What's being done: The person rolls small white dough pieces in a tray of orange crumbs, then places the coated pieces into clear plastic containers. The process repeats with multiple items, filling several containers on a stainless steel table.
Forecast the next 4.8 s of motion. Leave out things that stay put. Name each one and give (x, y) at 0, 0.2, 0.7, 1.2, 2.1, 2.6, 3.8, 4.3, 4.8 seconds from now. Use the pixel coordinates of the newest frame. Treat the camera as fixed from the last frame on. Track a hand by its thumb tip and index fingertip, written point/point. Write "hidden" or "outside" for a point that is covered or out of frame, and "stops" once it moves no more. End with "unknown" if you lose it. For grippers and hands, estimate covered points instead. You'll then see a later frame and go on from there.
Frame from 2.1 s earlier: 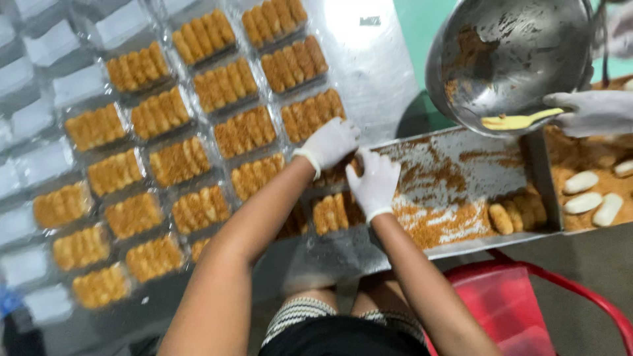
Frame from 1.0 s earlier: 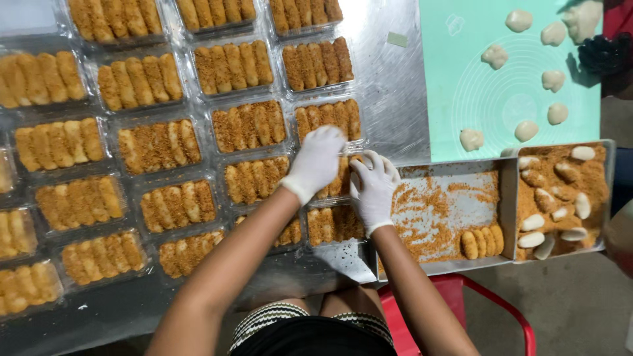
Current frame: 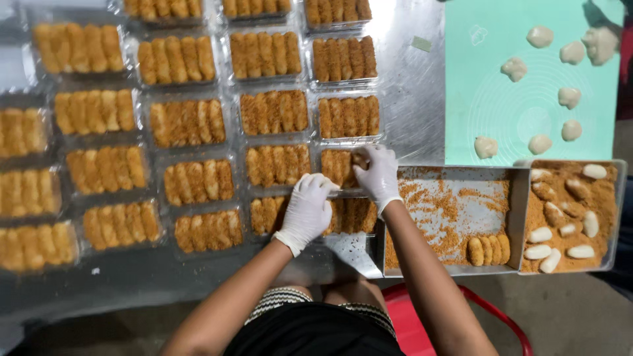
crumb-coated dough stick: (358, 163) (361, 163) (396, 192) (414, 203) (415, 208) (418, 203) (337, 153) (336, 154) (332, 144)
left hand: (328, 201)/(335, 188) (335, 206)/(340, 188) (388, 210)/(391, 188) (410, 219)/(413, 195) (409, 222)/(409, 207) (424, 221)/(431, 196) (352, 159)/(336, 152) (349, 151)/(333, 149) (341, 142)/(325, 141)
right hand: (357, 168)/(361, 153) (362, 167)/(358, 155) (414, 201)/(415, 187) (425, 215)/(429, 197) (433, 216)/(437, 206) (427, 210)/(428, 199) (435, 197)/(444, 173) (432, 196)/(441, 173) (429, 193)/(437, 171)

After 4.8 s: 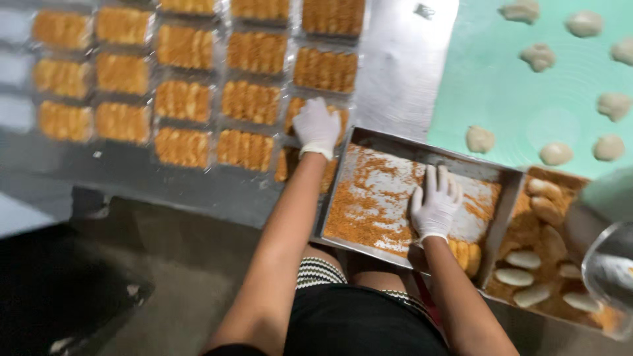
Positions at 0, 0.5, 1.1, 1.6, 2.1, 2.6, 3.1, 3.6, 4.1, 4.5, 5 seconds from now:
crumb-coated dough stick: (314, 126) (314, 126) (314, 126) (314, 126) (314, 126) (314, 126) (314, 126) (314, 126) (306, 131) (340, 159) (395, 196)
left hand: (335, 112)/(321, 107) (331, 111)/(322, 110) (312, 128)/(316, 123) (320, 140)/(322, 121) (319, 130)/(324, 120) (316, 151)/(329, 148) (297, 124)/(308, 114) (299, 120)/(314, 115) (299, 131)/(309, 122) (335, 161)/(343, 155) (380, 205)/(395, 182)
right hand: (417, 188)/(431, 166) (420, 189)/(433, 166) (414, 194)/(428, 175) (407, 193)/(420, 175) (405, 195)/(417, 174) (407, 194)/(422, 173) (409, 194)/(422, 173) (389, 186)/(398, 167) (310, 159)/(322, 135) (337, 174)/(353, 159) (390, 214)/(407, 193)

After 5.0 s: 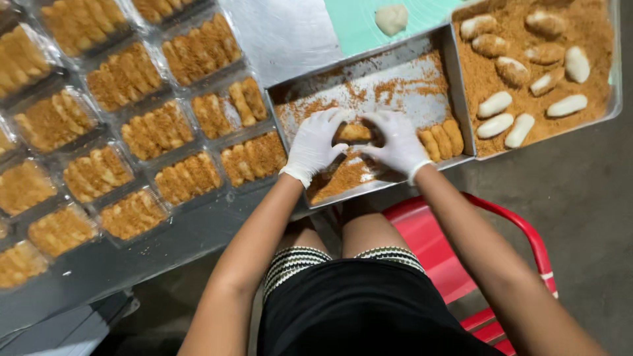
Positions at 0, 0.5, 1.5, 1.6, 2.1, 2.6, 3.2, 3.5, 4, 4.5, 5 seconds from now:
crumb-coated dough stick: (354, 133) (352, 135) (355, 135) (359, 137) (342, 147) (226, 111) (249, 125) (223, 109) (222, 108) (225, 112) (236, 110)
left hand: (346, 151)/(345, 120) (342, 146)/(334, 127) (338, 143)/(338, 128) (353, 152)/(350, 122) (338, 156)/(333, 143) (234, 116)/(218, 116) (243, 146)/(233, 133) (231, 124)/(213, 117) (223, 122)/(215, 119) (201, 125)/(203, 107) (208, 109)/(223, 97)
right hand: (362, 152)/(363, 122) (370, 143)/(374, 121) (373, 142)/(375, 124) (369, 149)/(369, 125) (351, 156)/(349, 140) (306, 142)/(305, 127) (254, 128)/(250, 117) (221, 102)/(210, 89) (224, 99)/(212, 85) (233, 111)/(236, 104) (236, 126)/(247, 121)

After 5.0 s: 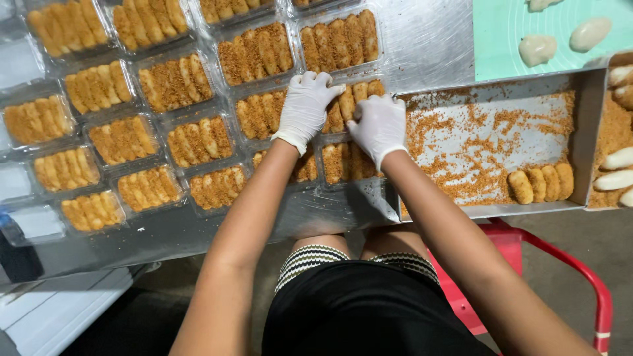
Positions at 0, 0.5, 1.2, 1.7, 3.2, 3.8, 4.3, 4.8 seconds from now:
left hand: (324, 100)/(342, 91) (326, 97)/(345, 86) (319, 87)/(340, 82) (330, 121)/(330, 103) (353, 149)/(347, 122) (410, 162)/(416, 131) (411, 165)/(414, 133) (343, 189)/(341, 168)
right hand: (348, 123)/(361, 120) (349, 128)/(354, 126) (357, 133)/(348, 129) (349, 113)/(338, 95) (375, 116)/(354, 103) (411, 164)/(406, 142) (406, 192)/(405, 188) (401, 115)/(398, 117)

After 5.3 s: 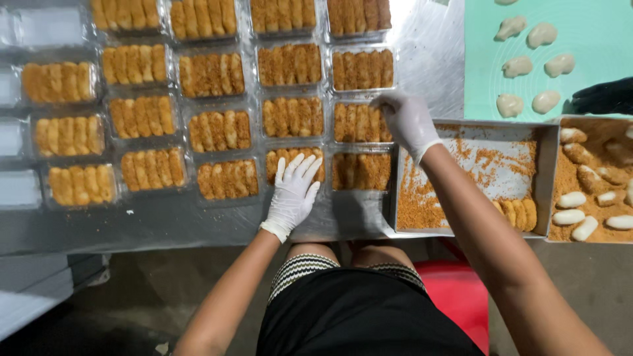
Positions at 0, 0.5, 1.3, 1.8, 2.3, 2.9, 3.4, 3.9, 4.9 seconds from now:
left hand: (318, 186)/(318, 160) (320, 186)/(320, 160) (245, 277)/(232, 271) (276, 257)/(267, 250) unknown
right hand: (387, 107)/(374, 110) (382, 86)/(377, 83) (418, 151)/(417, 151) (400, 179)/(448, 141) (406, 187)/(456, 163) (377, 208)/(388, 192) (381, 207)/(392, 194) (379, 204)/(392, 191) (375, 198)/(387, 184)

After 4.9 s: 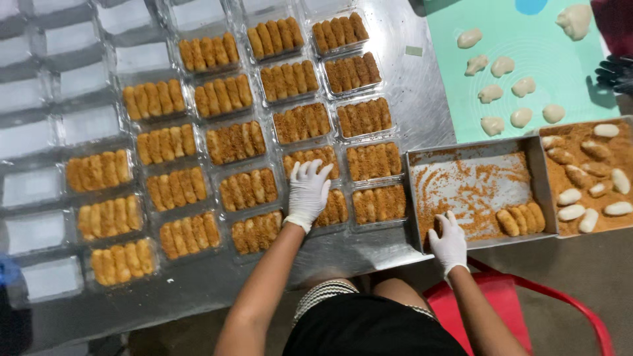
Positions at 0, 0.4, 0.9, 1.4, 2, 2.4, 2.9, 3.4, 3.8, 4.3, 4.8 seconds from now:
short crumb-coated dough stick: (290, 165) (290, 165) (290, 165) (290, 165) (290, 165) (288, 172) (286, 180) (373, 197) (447, 200) (441, 199) (444, 193)
left hand: (328, 181)/(329, 166) (322, 157)/(330, 156) (320, 160)/(329, 159) (251, 187)/(253, 180) (278, 176)/(280, 169) (283, 184)/(280, 171) (281, 190)/(277, 175) (375, 203)/(366, 194) (437, 212)/(429, 190) (437, 207)/(439, 192) (437, 198)/(434, 189)
right hand: (430, 230)/(437, 215) (426, 237)/(435, 221) (424, 238)/(434, 221) (421, 229)/(431, 215) (419, 231)/(428, 217) (419, 235)/(426, 220) (419, 236)/(427, 221) (423, 223)/(415, 209) (447, 209)/(447, 191) (444, 205)/(442, 192) (453, 198)/(454, 188)

